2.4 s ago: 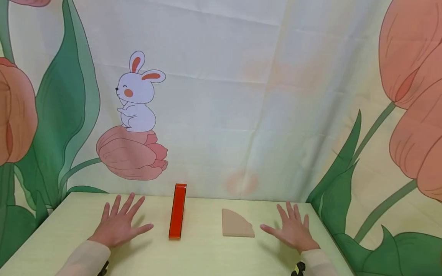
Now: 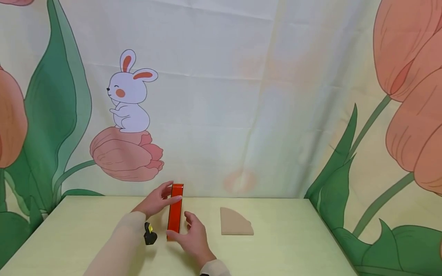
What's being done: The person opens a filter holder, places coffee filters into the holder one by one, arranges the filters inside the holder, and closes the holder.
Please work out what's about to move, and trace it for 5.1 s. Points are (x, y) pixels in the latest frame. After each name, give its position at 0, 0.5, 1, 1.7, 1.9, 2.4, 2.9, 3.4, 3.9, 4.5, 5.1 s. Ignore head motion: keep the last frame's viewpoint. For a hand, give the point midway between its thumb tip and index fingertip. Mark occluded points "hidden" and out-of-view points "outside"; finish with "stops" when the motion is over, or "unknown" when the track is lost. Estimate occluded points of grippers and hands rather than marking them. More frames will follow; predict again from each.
orange filter holder with translucent hinged lid: (175, 212) (175, 211) (175, 210) (177, 209) (179, 208) (181, 209) (182, 217) (183, 235) (183, 243) (180, 247) (177, 248)
left hand: (178, 183) (181, 185) (181, 186) (182, 187) (182, 186) (182, 188) (181, 198) (181, 210) (178, 226) (177, 233) (174, 235)
right hand: (176, 210) (173, 208) (172, 210) (173, 211) (175, 211) (181, 212) (185, 219) (188, 230) (187, 236) (185, 239) (183, 241)

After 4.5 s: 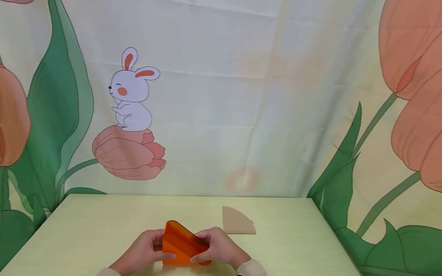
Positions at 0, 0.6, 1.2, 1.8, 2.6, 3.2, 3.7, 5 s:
right hand: (188, 238) (185, 239) (182, 237) (166, 222) (202, 215) (218, 221) (223, 224) (231, 205)

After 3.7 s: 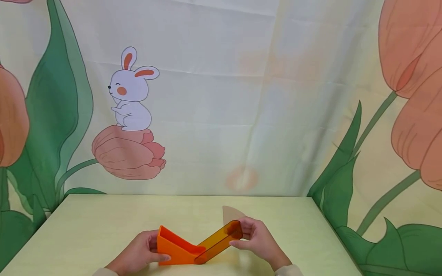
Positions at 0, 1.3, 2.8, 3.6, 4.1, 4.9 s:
right hand: (224, 224) (231, 204) (232, 207) (230, 206) (232, 204) (232, 198)

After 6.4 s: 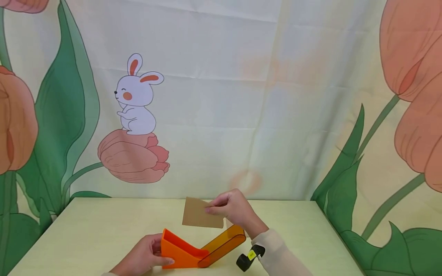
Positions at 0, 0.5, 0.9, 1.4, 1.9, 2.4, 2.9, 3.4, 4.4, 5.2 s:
brown paper coffee filter: (202, 214) (195, 226) (189, 232) (184, 239) (183, 241) (183, 243) (183, 246) (183, 245) (181, 245) (188, 246)
right hand: (203, 202) (196, 212) (191, 218) (186, 224) (185, 229) (185, 235) (185, 238) (185, 239) (182, 233) (200, 213)

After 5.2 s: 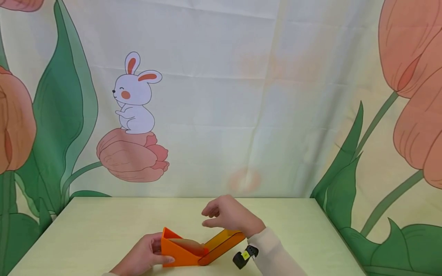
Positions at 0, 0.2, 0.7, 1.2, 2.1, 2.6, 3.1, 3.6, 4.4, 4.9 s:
right hand: (200, 211) (210, 203) (227, 201) (233, 206) (234, 209) stops

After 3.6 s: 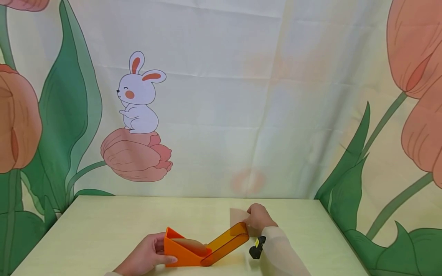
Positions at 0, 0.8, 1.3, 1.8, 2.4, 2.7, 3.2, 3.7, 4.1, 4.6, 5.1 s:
brown paper coffee filter: (239, 218) (238, 217) (239, 217) (239, 217) (239, 217) (240, 216) (239, 217) (239, 217) (242, 216) (242, 211) (236, 205)
right hand: (237, 210) (235, 209) (238, 211) (237, 210) (237, 207) (238, 208) (236, 207) (237, 208) (238, 206) (238, 198) (233, 195)

